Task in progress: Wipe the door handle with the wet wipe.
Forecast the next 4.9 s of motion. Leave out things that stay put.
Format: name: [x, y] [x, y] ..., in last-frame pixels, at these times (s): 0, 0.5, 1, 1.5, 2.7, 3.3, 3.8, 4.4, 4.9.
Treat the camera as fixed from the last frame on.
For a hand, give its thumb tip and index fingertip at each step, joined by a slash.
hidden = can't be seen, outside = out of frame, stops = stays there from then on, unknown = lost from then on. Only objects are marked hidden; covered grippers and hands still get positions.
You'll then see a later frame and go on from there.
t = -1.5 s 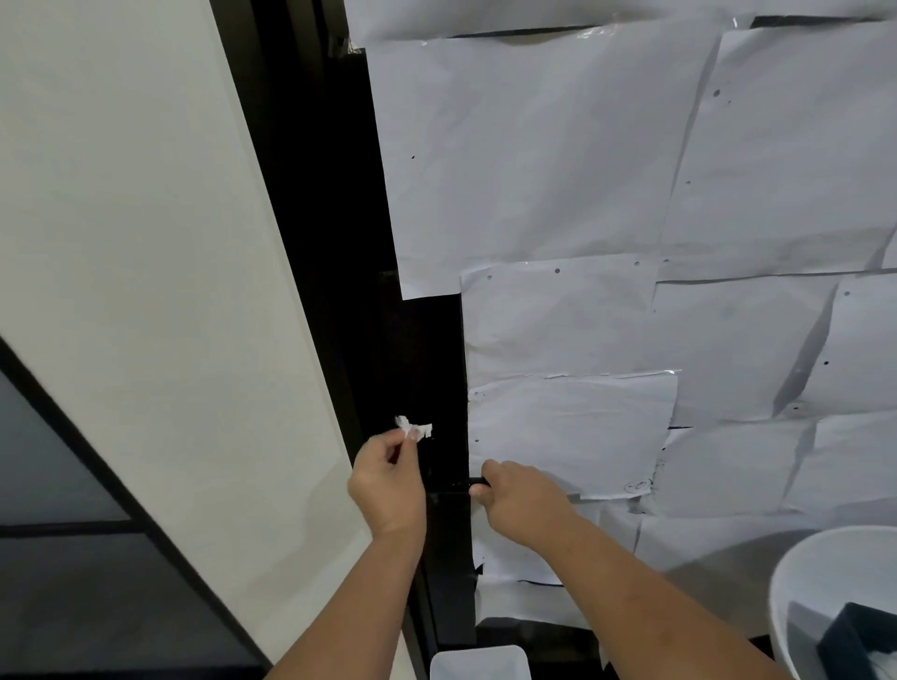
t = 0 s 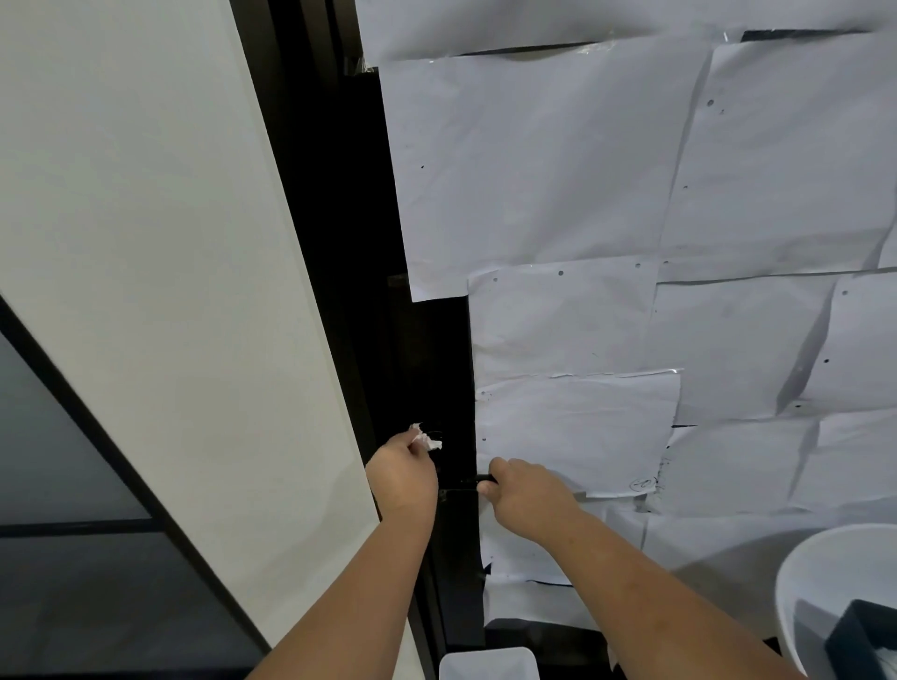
crumpled white wet wipe: [425, 440] [421, 458] [437, 459] [446, 436] [415, 417] [463, 449] [465, 438] [449, 431] [446, 454]
left hand: [414, 437]/[415, 427] [417, 467]/[418, 463] [429, 460]/[434, 462] [444, 446]/[441, 449] [412, 421]/[411, 420] [453, 451]/[466, 444] [449, 462]/[445, 452] [429, 459]/[429, 448] [431, 451]/[435, 453]

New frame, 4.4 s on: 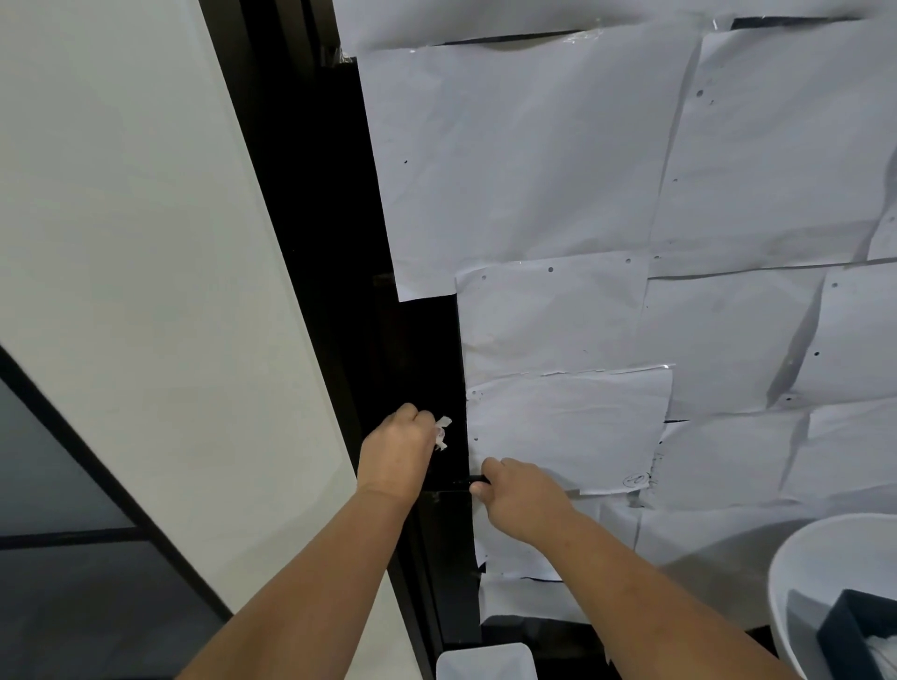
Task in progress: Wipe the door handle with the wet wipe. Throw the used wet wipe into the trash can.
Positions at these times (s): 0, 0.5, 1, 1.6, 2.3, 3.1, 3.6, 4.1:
crumpled white wet wipe: [440, 432] [436, 456] [434, 485] [450, 482] [466, 474] [466, 604] outside outside
left hand: [420, 460]/[420, 449] [422, 453]/[426, 455] [422, 473]/[431, 456] [446, 478]/[449, 466] [451, 488]/[458, 477] [447, 611]/[457, 602] outside outside/[469, 668]
right hand: [475, 479]/[494, 486] [474, 479]/[492, 484] [476, 479]/[486, 476] [467, 468]/[467, 467] [496, 488]/[480, 476] [501, 608]/[485, 601] outside/[500, 679] outside/[504, 677]

